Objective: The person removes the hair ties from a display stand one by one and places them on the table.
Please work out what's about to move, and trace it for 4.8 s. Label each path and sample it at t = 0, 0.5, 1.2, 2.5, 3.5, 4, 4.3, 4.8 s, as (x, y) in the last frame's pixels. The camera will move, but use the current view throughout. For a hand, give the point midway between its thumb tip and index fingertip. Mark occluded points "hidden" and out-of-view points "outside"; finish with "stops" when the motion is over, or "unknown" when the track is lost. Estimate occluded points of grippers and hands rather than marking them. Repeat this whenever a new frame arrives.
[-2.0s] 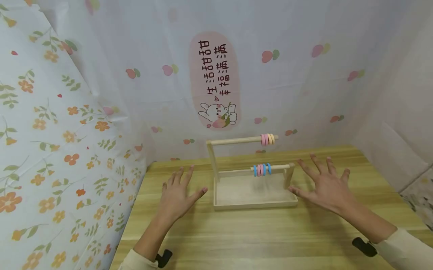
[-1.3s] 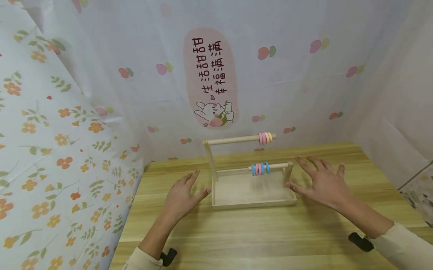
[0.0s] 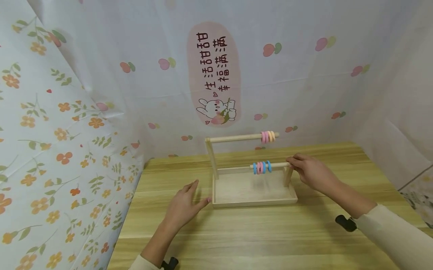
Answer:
left hand: (206, 190) (209, 189) (215, 182) (234, 178) (247, 174) (252, 171) (255, 168) (258, 168)

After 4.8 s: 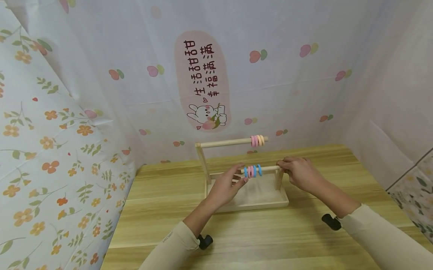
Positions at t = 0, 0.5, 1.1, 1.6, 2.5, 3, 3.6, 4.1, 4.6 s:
blue hair tie: (246, 173) (245, 172) (241, 170) (239, 171) (226, 186) (222, 192) (215, 198) (213, 203) (212, 211)
left hand: (249, 172) (250, 172) (244, 171) (241, 176) (229, 189) (225, 198) (217, 205) (214, 211) (212, 217)

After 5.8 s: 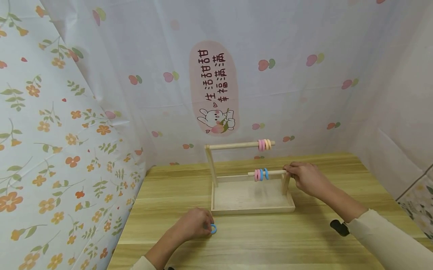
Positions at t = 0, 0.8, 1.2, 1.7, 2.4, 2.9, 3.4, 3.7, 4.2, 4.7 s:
left hand: (212, 236) (211, 240) (211, 241) (214, 240) (217, 227) (219, 220) (220, 217) (221, 213) (225, 207) (226, 204)

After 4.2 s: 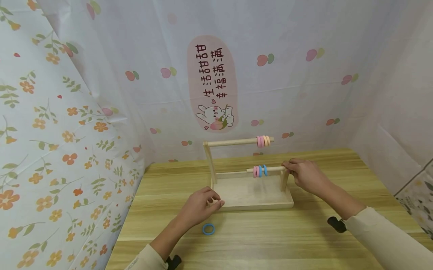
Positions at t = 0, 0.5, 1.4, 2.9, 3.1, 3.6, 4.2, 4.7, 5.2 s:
left hand: (224, 204) (225, 201) (227, 194) (232, 189) (233, 189) (235, 187) (238, 184) (239, 182) (240, 180)

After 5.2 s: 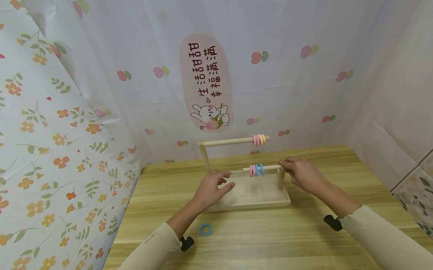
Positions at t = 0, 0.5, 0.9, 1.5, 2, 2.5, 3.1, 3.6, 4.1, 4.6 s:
left hand: (236, 179) (239, 178) (242, 176) (245, 174) (250, 172) (253, 171) (256, 172) (254, 172) (253, 170) (251, 170)

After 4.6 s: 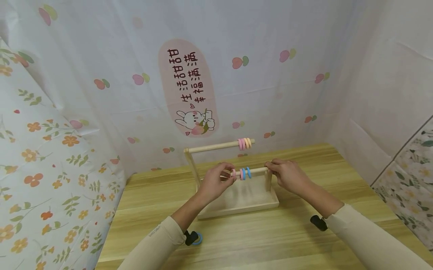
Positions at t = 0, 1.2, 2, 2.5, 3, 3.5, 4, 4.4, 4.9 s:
pink hair tie: (234, 174) (223, 175) (217, 176) (215, 178) (211, 180) (211, 184) (211, 187) (212, 192) (213, 200)
left hand: (238, 174) (228, 175) (222, 177) (219, 180) (216, 183) (217, 183) (219, 184) (220, 189) (220, 194)

